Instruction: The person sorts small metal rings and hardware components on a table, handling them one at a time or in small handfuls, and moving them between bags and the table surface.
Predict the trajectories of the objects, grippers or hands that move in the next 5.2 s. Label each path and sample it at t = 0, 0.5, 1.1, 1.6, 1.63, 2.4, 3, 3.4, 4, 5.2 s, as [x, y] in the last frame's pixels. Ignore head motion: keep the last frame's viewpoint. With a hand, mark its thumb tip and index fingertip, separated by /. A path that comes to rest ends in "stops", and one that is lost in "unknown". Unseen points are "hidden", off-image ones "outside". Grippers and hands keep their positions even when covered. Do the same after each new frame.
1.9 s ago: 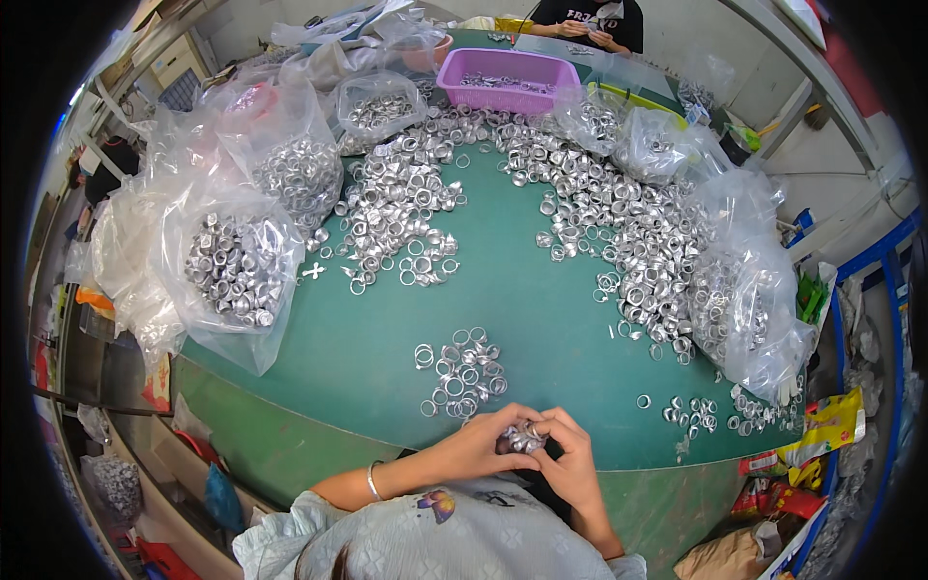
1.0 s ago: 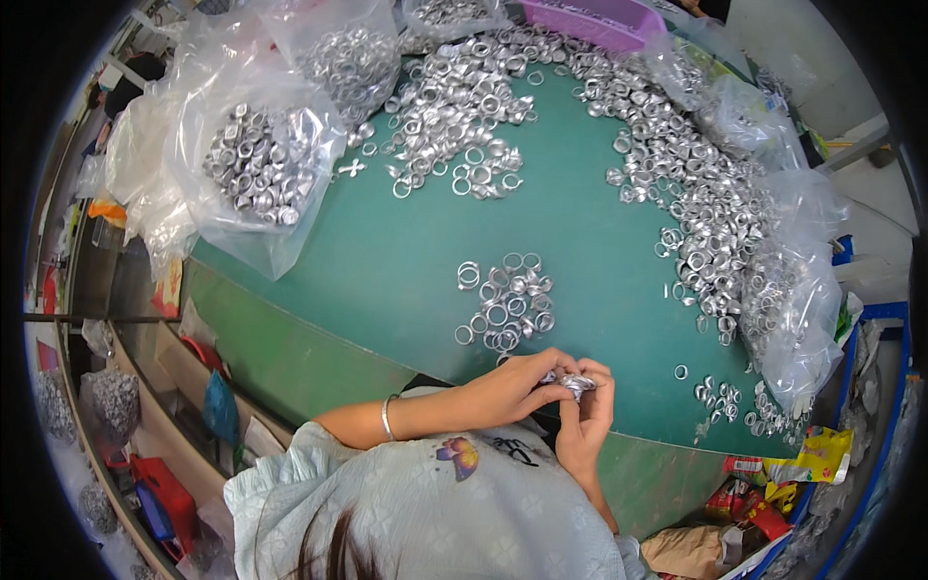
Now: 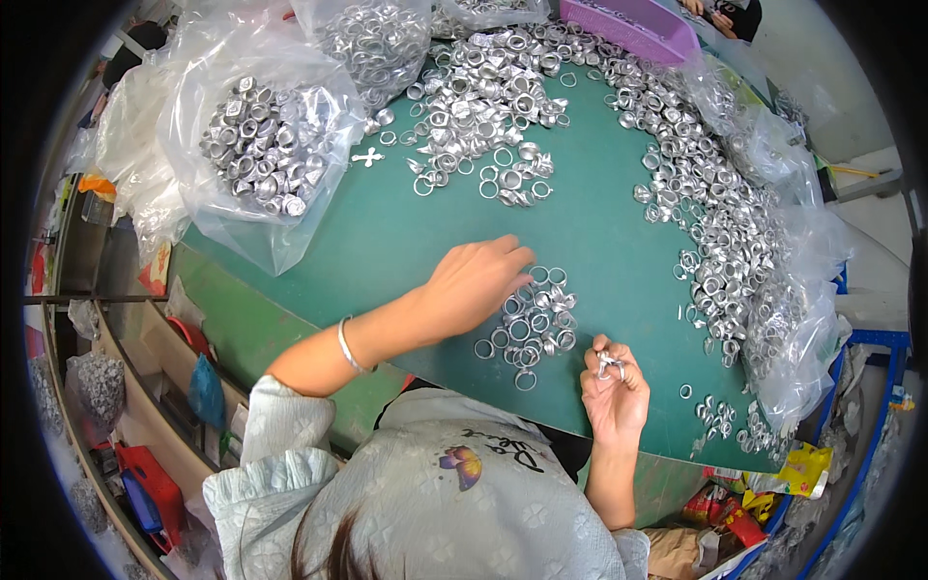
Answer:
handful of silver rings: [610, 364] [606, 378] [602, 404] [582, 437] [581, 439] [603, 307] [618, 309] [604, 326] [595, 307] [618, 307]
small bunch of silver rings: hidden [559, 275] [538, 353] [540, 411] [541, 417] [479, 284] [525, 245] [520, 252] [540, 274] [526, 268]
left hand: [528, 281]/[527, 264] [546, 279]/[553, 271] [565, 381]/[565, 378] [543, 446]/[580, 376] [545, 457]/[580, 381] [493, 284]/[499, 271] [545, 254]/[543, 256] [536, 256]/[541, 265] [567, 284]/[561, 296] [551, 284]/[546, 281]
right hand: [619, 368]/[612, 351] [622, 386]/[616, 367] [572, 387]/[593, 345] [554, 435]/[570, 408] [550, 436]/[566, 410] [577, 299]/[585, 285] [610, 275]/[601, 289] [573, 323]/[576, 323] [555, 304]/[563, 268] [585, 299]/[591, 274]

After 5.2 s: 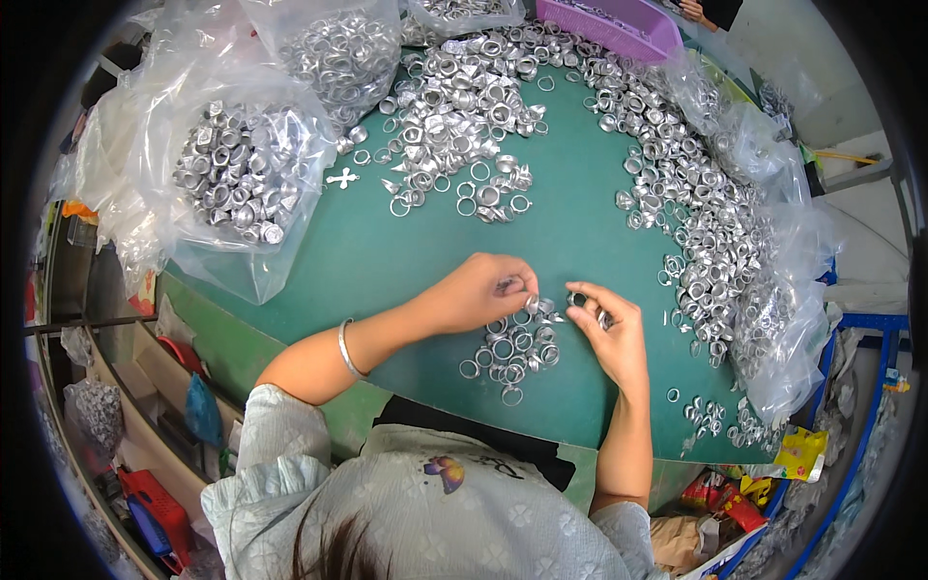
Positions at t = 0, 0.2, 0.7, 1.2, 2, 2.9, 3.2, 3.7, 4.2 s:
handful of silver rings: [602, 319] [593, 322] [599, 326] [608, 309] [609, 308] [587, 401] [582, 413] [591, 411] [590, 413]
small bunch of silver rings: [508, 286] [517, 291] hidden hidden [525, 271] [531, 396] stops
left hand: [533, 301]/[528, 298] [532, 289]/[539, 293] [539, 317]/[550, 310] [551, 290]/[552, 274] [542, 286]/[534, 277] [545, 384]/[546, 396] [541, 385]/[544, 402] [536, 383]/[573, 366] [521, 411]/[567, 350]
right hand: [569, 313]/[574, 286] [556, 319]/[562, 284] [570, 314]/[568, 305] [605, 281]/[592, 285] [583, 292]/[577, 290] [564, 390]/[566, 383] [554, 403]/[561, 397] [571, 404]/[574, 394] [565, 406]/[568, 397]

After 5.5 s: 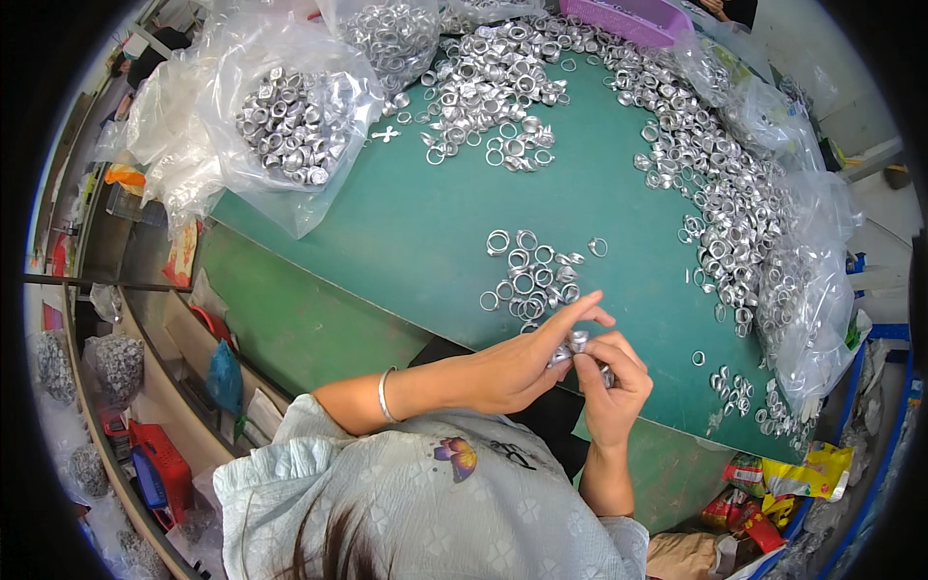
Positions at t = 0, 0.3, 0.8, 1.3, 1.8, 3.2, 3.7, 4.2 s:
handful of silver rings: [605, 373] [618, 388] [655, 391] [666, 381] [686, 357] [678, 282] [684, 261] [666, 253]
small bunch of silver rings: [561, 352] [581, 369] [615, 372] [640, 362] hidden [614, 246] [613, 211] [632, 219]
left hand: [561, 363]/[597, 289] [575, 382]/[622, 310] [630, 389]/[652, 353] [661, 365]/[664, 348] [672, 318]/[677, 324] [649, 266]/[654, 235] [643, 212]/[647, 223] [642, 215]/[653, 227]
right hand: [574, 357]/[578, 347] [587, 374]/[594, 367] [637, 380]/[640, 378] [657, 365]/[670, 348] [669, 340]/[678, 314] [655, 271]/[670, 228] [659, 245]/[673, 191] [638, 232]/[641, 201]

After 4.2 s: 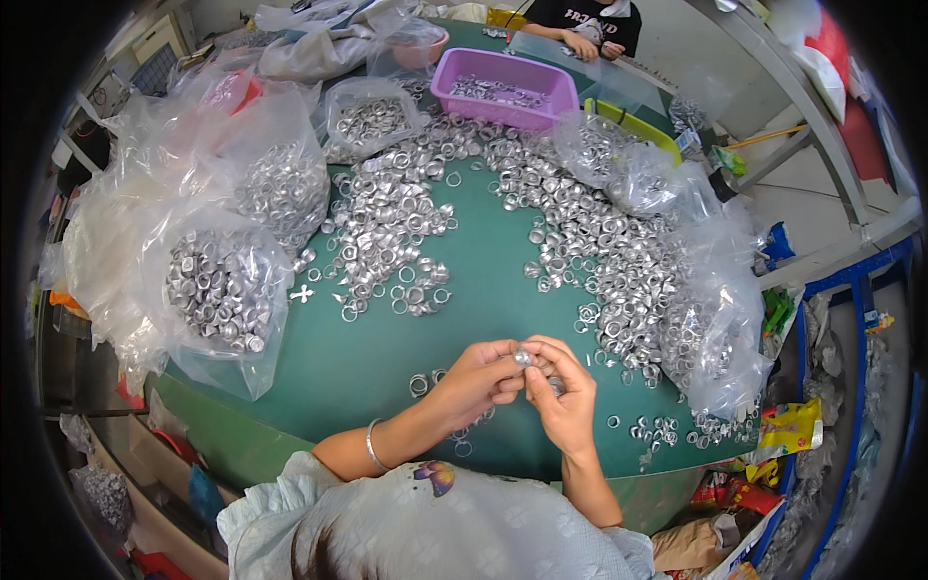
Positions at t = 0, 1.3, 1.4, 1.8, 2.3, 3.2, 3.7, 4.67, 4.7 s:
handful of silver rings: [552, 381] [546, 390] [541, 389] [537, 374] [540, 369] [549, 405] [574, 412] [601, 416] [601, 417]
small bunch of silver rings: [521, 358] [509, 360] [507, 358] [493, 356] [478, 367] [503, 379] [531, 412] [554, 399] [553, 399]
left hand: [528, 355]/[540, 358] [518, 361]/[522, 344] [515, 359]/[523, 340] [509, 359]/[513, 327] [486, 346]/[498, 345] [513, 361]/[526, 367] [544, 390]/[551, 405] [573, 396]/[574, 394] [573, 398]/[575, 392]
right hand: [527, 369]/[525, 343] [543, 364]/[536, 341] [530, 366]/[528, 339] [507, 375]/[510, 352] [522, 365]/[522, 355] [550, 379]/[542, 370] [550, 406]/[554, 387] [571, 416]/[581, 389] [571, 417]/[582, 389]

